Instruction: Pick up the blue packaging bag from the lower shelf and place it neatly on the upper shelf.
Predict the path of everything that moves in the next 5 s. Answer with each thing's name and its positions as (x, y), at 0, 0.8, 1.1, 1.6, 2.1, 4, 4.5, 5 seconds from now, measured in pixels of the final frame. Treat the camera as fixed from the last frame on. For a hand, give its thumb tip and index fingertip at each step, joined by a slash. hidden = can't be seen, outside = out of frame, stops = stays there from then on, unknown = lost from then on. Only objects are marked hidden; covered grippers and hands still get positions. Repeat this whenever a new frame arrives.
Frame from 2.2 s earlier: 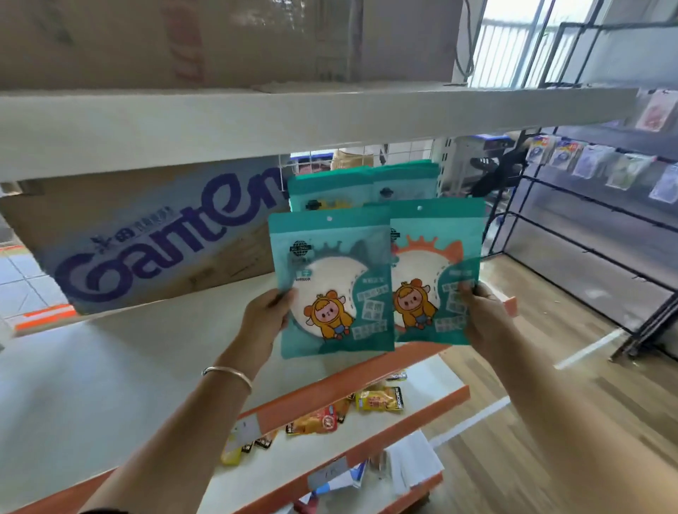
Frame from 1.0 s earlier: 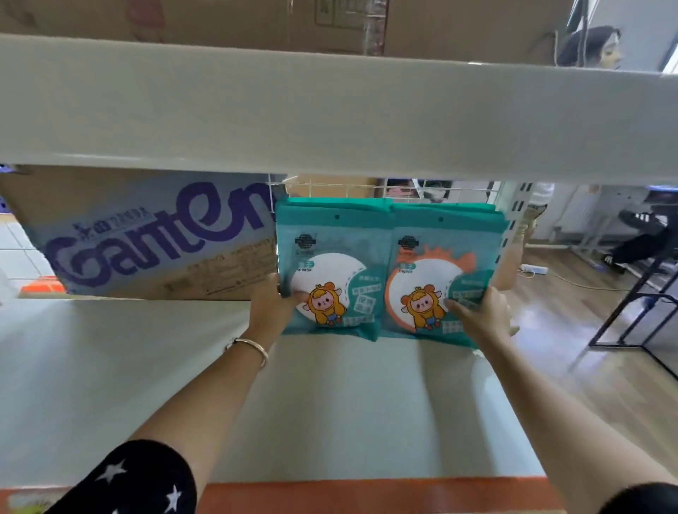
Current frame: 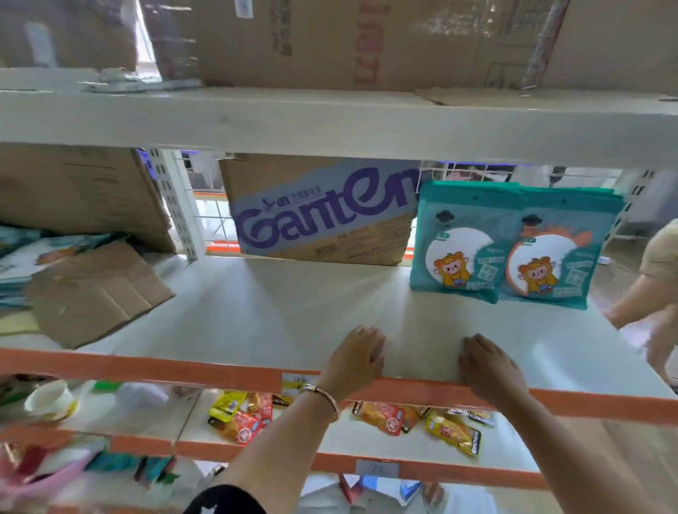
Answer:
small creased cardboard piece: (97, 291) (97, 291) (97, 291) (97, 291) (97, 291) (81, 374) (143, 327) (199, 284)
teal bag with yellow ring: (48, 254) (48, 254) (48, 254) (48, 254) (48, 254) outside outside outside
left hand: (378, 355)/(374, 356) outside/(126, 487) outside outside outside outside outside outside
right hand: (465, 354)/(464, 350) (281, 506)/(287, 454) (53, 487)/(68, 454) outside outside (40, 296)/(63, 299) unknown

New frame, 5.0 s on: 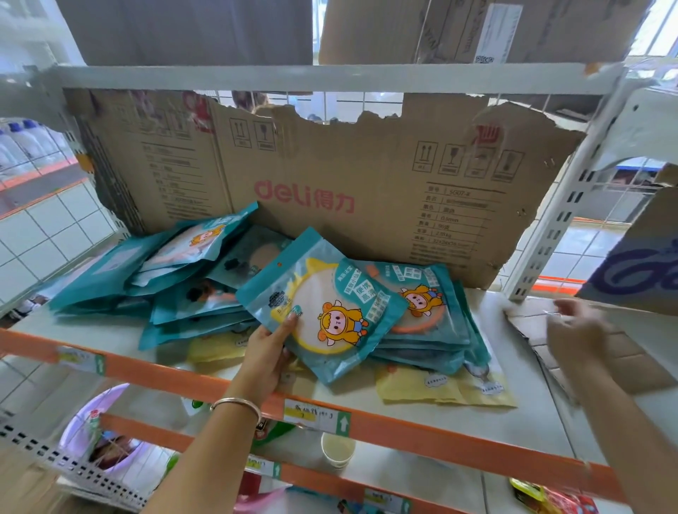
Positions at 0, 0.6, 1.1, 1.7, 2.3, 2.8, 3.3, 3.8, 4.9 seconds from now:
small creased cardboard piece: (599, 350) (585, 345) stops
teal bag with yellow ring: (322, 304) (321, 305) (320, 305) (324, 312) (289, 293) (365, 269) outside outside outside
teal bag with orange ring: (415, 300) (415, 300) (411, 304) (434, 367) (415, 329) (528, 304) outside hidden outside
left hand: (297, 317)/(299, 318) (296, 318)/(298, 320) (294, 317)/(297, 317) (297, 319)/(300, 325) (262, 295)/(264, 297) (325, 278)/(332, 279) outside/(671, 426) outside outside
right hand: (556, 315)/(553, 309) (441, 315)/(454, 336) (436, 331)/(447, 342) (448, 371)/(460, 384) (431, 313)/(441, 318) (585, 338)/(570, 333) outside unknown

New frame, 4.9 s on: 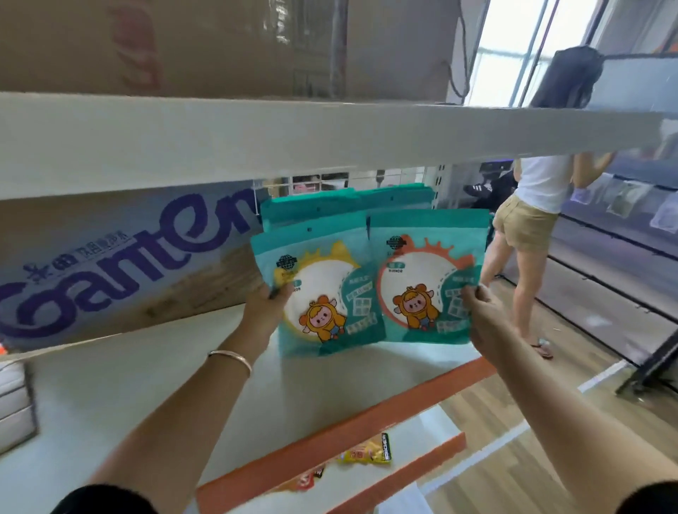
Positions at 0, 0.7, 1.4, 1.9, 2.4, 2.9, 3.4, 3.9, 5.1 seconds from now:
teal bag with yellow ring: (320, 286) (334, 260) (334, 259) (318, 250) stops
teal bag with orange ring: (426, 278) (408, 250) (410, 243) (404, 244) stops
left hand: (291, 283)/(289, 287) (310, 270)/(296, 266) (307, 298)/(277, 291) (266, 372)/(267, 360) outside outside outside outside outside
right hand: (462, 286)/(452, 289) (418, 264)/(425, 263) (421, 275)/(434, 248) (394, 329)/(378, 316) (290, 483)/(287, 433) outside outside outside outside

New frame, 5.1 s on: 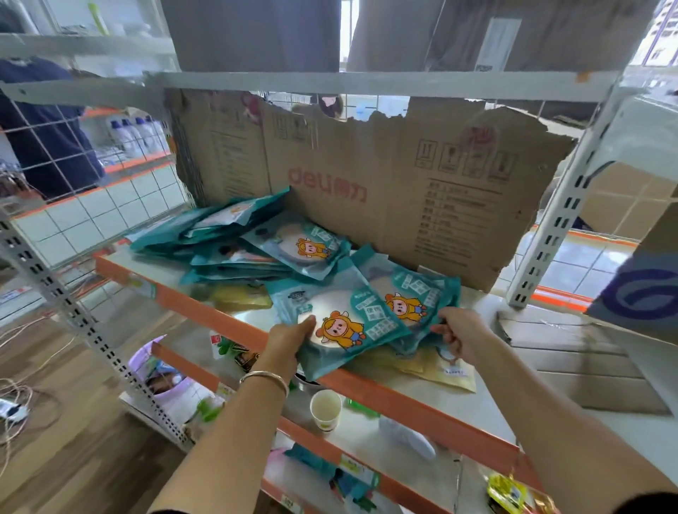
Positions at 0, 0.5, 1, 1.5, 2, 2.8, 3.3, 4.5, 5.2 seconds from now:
teal bag with grey-blue ring: (335, 317) (339, 317) (341, 318) (350, 319) (373, 327) outside outside outside outside
teal bag with dark grey ring: (408, 299) (409, 300) (437, 327) (444, 350) (467, 363) hidden hidden outside outside
left hand: (319, 321)/(307, 331) (318, 320)/(305, 329) (320, 319)/(307, 332) (316, 328)/(313, 334) (341, 332)/(334, 339) outside outside outside outside
right hand: (441, 320)/(435, 324) (432, 325)/(431, 331) (462, 358)/(461, 364) (471, 349)/(481, 365) (496, 361)/(494, 369) unknown

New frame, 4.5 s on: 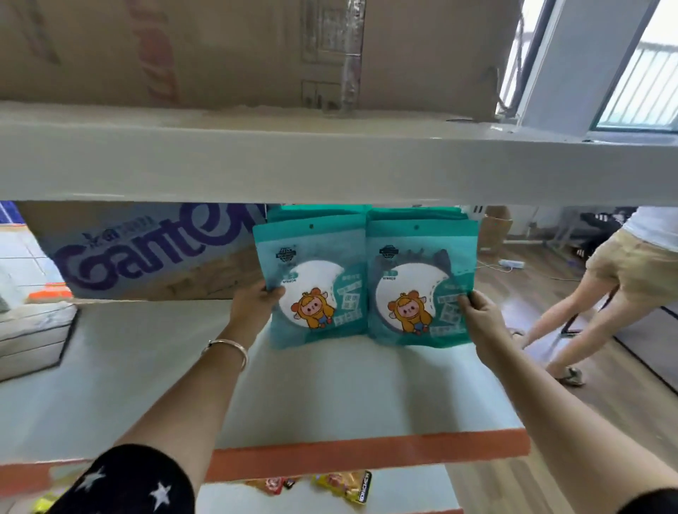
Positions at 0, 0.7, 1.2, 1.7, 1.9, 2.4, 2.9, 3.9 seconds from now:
teal bag with grey-blue ring: (314, 281) (320, 277) (320, 278) (326, 272) (326, 272) (326, 272) (326, 272) hidden
left hand: (283, 289)/(283, 291) (308, 288)/(281, 273) (307, 316)/(274, 286) (294, 380)/(284, 352) (272, 411)/(275, 399) outside outside outside
right hand: (463, 297)/(452, 294) (434, 299)/(451, 287) (437, 317)/(461, 290) (400, 386)/(401, 385) (381, 412)/(380, 406) outside/(302, 506) outside outside

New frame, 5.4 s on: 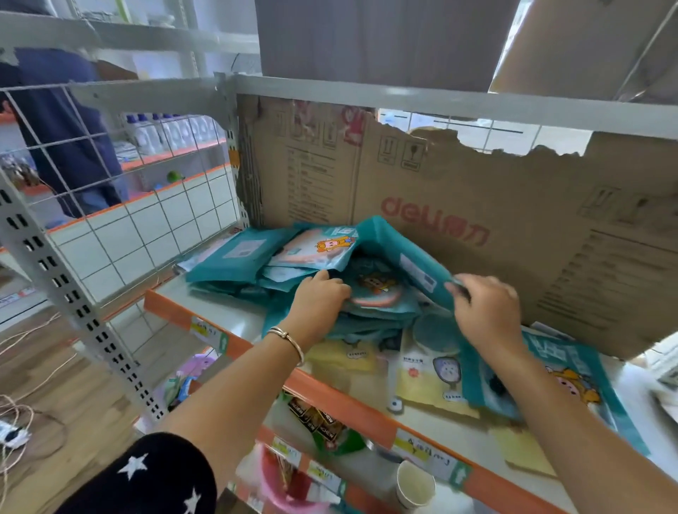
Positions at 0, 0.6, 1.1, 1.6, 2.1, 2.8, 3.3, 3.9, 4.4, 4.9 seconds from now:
teal bag with dark blue ring: (411, 261) (473, 366) (480, 377) (468, 381) (467, 380) (468, 379) (482, 369) (514, 353) outside hidden
teal bag with orange ring: (360, 286) (391, 344) (384, 348) (381, 346) (386, 342) (415, 314) (417, 312) (407, 308) outside hidden
left hand: (339, 299)/(344, 299) (389, 402)/(407, 414) (400, 414)/(401, 410) (387, 387)/(384, 383) (402, 386)/(405, 381) (412, 380)/(411, 383) (393, 315)/(401, 329) (388, 330)/(391, 330) (628, 480)/(630, 494) unknown
right hand: (454, 282)/(456, 283) (452, 431)/(463, 434) (439, 407)/(450, 428) (488, 406)/(523, 364) (490, 407)/(526, 371) (490, 407)/(525, 374) (510, 386)/(522, 385) (574, 383)/(567, 382) outside unknown

